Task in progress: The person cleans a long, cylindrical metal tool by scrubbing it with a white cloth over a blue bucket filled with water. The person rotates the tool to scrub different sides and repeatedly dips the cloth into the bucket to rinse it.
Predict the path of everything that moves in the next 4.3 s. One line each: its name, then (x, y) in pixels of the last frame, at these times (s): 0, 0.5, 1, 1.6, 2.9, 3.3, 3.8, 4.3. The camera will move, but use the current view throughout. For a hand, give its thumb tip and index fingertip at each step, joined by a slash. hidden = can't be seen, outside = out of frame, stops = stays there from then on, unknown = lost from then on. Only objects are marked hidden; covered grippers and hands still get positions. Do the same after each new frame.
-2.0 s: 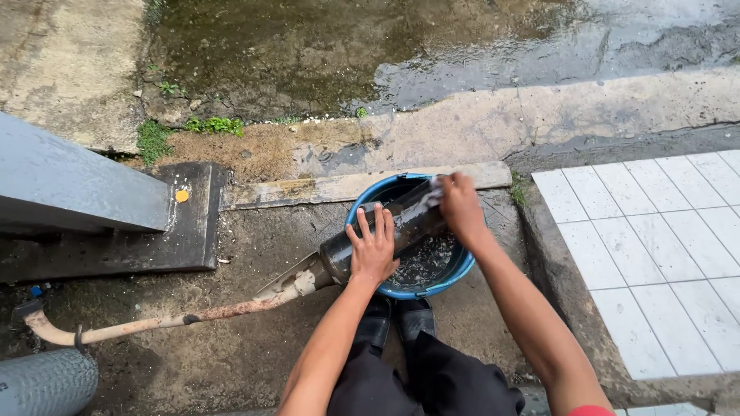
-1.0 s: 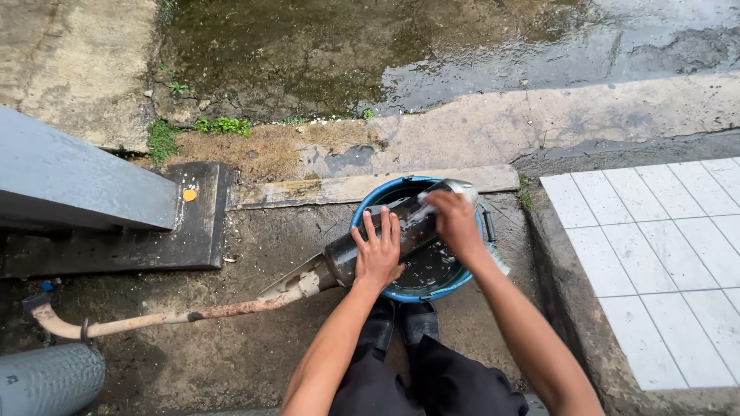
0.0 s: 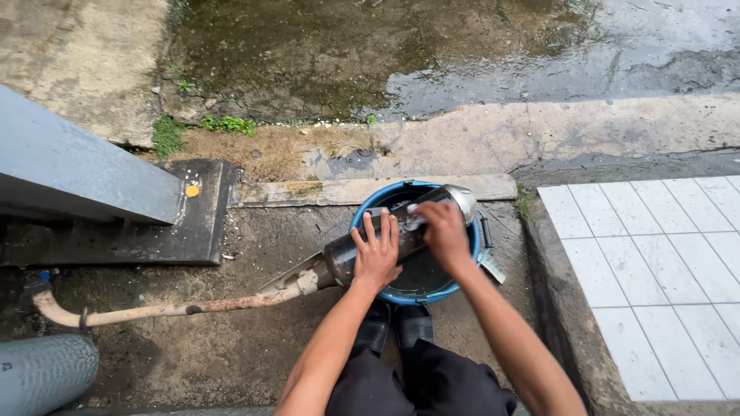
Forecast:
white cloth: (415, 213) (425, 203) (439, 198) (437, 208) hidden (439, 216) (442, 200) (439, 217)
right hand: (433, 221)/(415, 214) (445, 207)/(427, 206) (455, 212)/(439, 202) (447, 217)/(433, 206) (405, 281)/(413, 277) (429, 230)/(434, 207) (448, 207)/(444, 193) (445, 223)/(444, 215)

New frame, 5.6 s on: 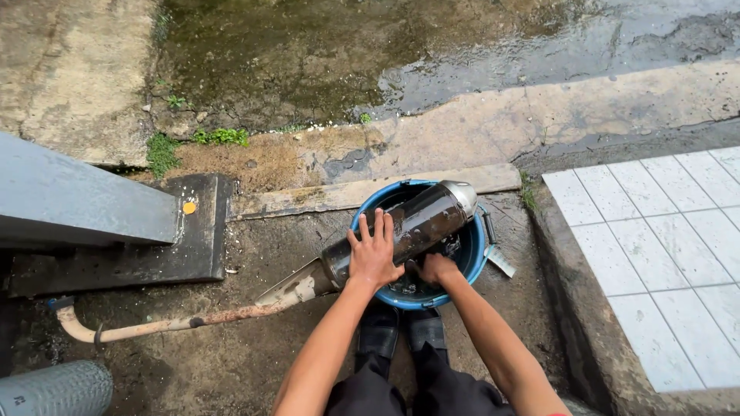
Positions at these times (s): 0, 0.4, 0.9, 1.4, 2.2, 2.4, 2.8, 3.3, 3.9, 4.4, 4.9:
black metal muffler with rusty exhaust pipe: (399, 231) (399, 232) (396, 232) (391, 233) (395, 231) (404, 226) (422, 206) (428, 197) (426, 194) (429, 189) (421, 193)
white cloth: hidden hidden (407, 224) (423, 205) (435, 240) (447, 245) (463, 218) (428, 239) (429, 243) (419, 245) (419, 245)
left hand: (400, 270)/(387, 218) (400, 269)/(386, 217) (396, 260)/(384, 216) (378, 275)/(338, 228) (368, 267)/(346, 237) (381, 270)/(359, 234) (408, 245)/(381, 213) (421, 237)/(387, 200) (435, 239)/(385, 202) (436, 238)/(385, 195) (467, 233)/(459, 191)
right hand: (411, 267)/(426, 267) (449, 238)/(448, 240) (397, 246)/(379, 230) (430, 215)/(417, 203) (428, 238)/(416, 232) (430, 233)/(421, 226) (444, 209)/(438, 204) (430, 235)/(436, 230) (448, 228)/(448, 224) (454, 228)/(453, 224) (504, 228)/(500, 220)

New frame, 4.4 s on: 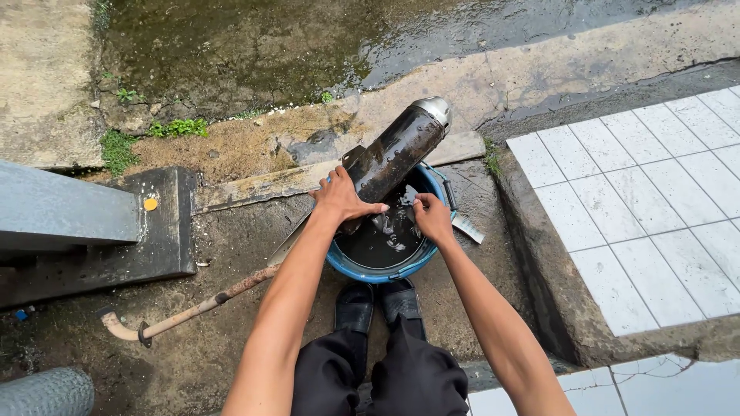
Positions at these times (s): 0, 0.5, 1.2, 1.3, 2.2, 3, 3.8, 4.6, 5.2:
small colorful soap packet: hidden hidden hidden hidden (475, 173) (364, 184) (349, 159) (350, 178) (347, 172)
left hand: (391, 209)/(339, 170) (424, 202)/(413, 160) (478, 215)/(478, 200) (475, 207)/(475, 193) (458, 185)/(451, 161) (369, 189)/(360, 192) (362, 148)/(355, 147) (353, 176)/(354, 174) (352, 173)/(355, 172)
right hand: (416, 200)/(417, 196) (464, 195)/(461, 188) (445, 239)/(444, 238) (442, 241)/(441, 241) (491, 184)/(494, 181) (373, 205)/(373, 165) (361, 182)/(373, 159) (357, 182)/(357, 165) (355, 178)/(354, 163)

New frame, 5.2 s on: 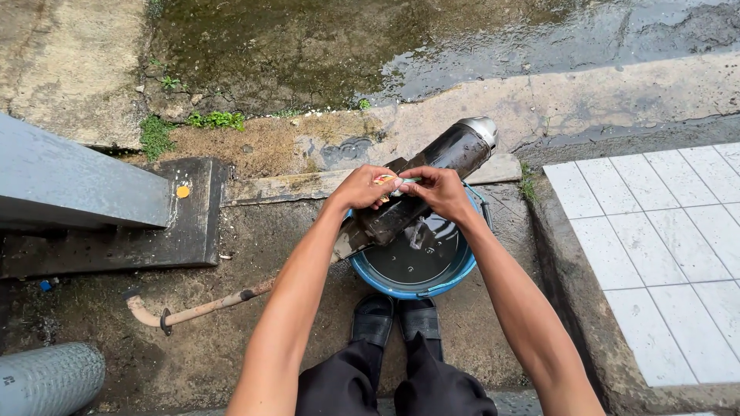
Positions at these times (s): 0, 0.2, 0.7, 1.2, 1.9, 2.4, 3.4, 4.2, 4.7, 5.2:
white cloth: (417, 233) (417, 233) (417, 233) (417, 233) (417, 233) (420, 234) (435, 228) (506, 200) (476, 228) (478, 225)
small colorful soap packet: (391, 183) (393, 184) (393, 180) (383, 174) (382, 174) (391, 174) (394, 171) (479, 199) (501, 249) (476, 265)
left hand: (397, 184)/(399, 183) (399, 185)/(400, 185) (394, 181)/(395, 178) (383, 178)/(382, 175) (383, 180)/(383, 178) (390, 187)/(385, 181) (391, 180)/(389, 178) (480, 203)/(479, 193) (502, 249)/(497, 247) (486, 249)/(476, 243)
right hand: (399, 189)/(399, 174) (399, 189)/(402, 178) (413, 179)/(412, 172) (404, 194)/(419, 153) (444, 206)/(481, 129) (414, 249)/(421, 220) (439, 222)/(435, 216) (513, 195)/(511, 178) (508, 209)/(505, 196) (484, 211)/(486, 199)

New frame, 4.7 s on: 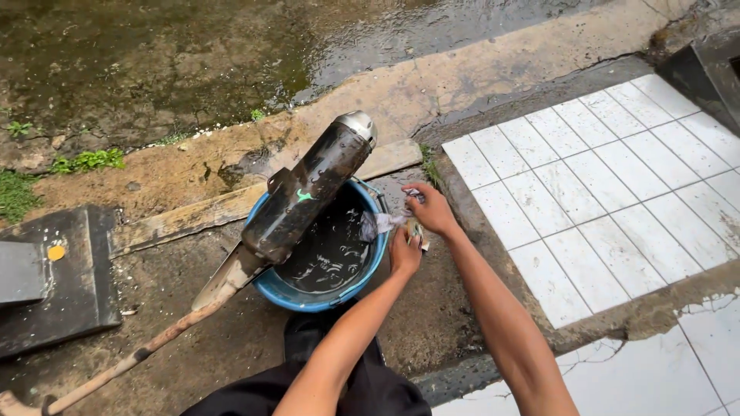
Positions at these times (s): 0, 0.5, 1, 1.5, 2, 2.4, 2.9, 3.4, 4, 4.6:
black metal muffler with rusty exhaust pipe: (305, 192) (305, 192) (305, 192) (305, 192) (312, 190) (310, 189) (313, 193) (314, 193) (315, 197) (318, 199)
white cloth: (379, 224) (376, 220) (375, 220) (374, 225) (344, 220) (318, 204) (352, 254) (334, 223) (304, 205) (318, 176)
small colorful soap packet: (416, 236) (403, 254) (407, 258) (405, 257) (402, 256) (402, 256) (402, 256) (402, 256) (402, 256) hidden
left hand: (416, 235)/(412, 234) (408, 236)/(399, 233) (418, 247)/(409, 237) (414, 266)/(408, 281) (302, 251)/(269, 195) (319, 217)/(319, 196) (307, 252)/(269, 206) (306, 254)/(267, 212) (304, 261)/(268, 212) (307, 265)/(272, 215)
right hand: (406, 198)/(401, 186) (379, 206)/(382, 194) (373, 220)/(386, 200) (390, 220)/(391, 211) (350, 201)/(356, 204) (320, 196)/(323, 184) (357, 255)/(358, 249) (341, 233)/(333, 213) (327, 209)/(322, 203) (354, 179)/(334, 170)

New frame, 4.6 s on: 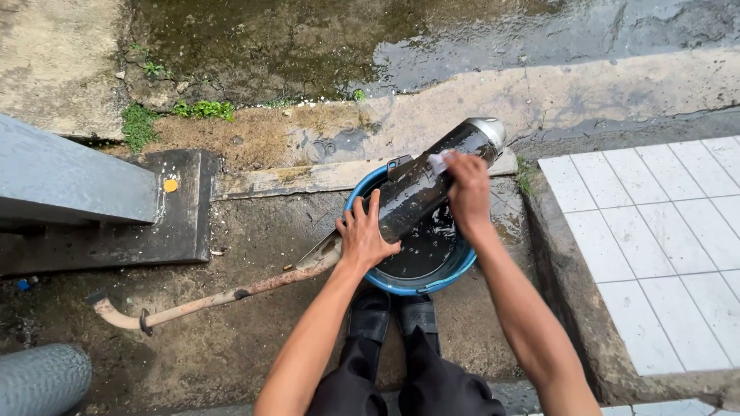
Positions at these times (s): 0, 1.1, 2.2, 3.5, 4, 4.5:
white cloth: (439, 162) (446, 166) (468, 151) (468, 165) (479, 130) (427, 177)
left hand: (396, 245)/(375, 191) (394, 247)/(372, 190) (396, 250)/(376, 189) (393, 252)/(374, 191) (391, 248)/(371, 189) (425, 229)/(391, 168)
right hand: (461, 173)/(444, 160) (453, 174)/(449, 164) (472, 151)/(470, 150) (481, 168)/(466, 167) (482, 144)/(474, 139) (433, 188)/(422, 182)

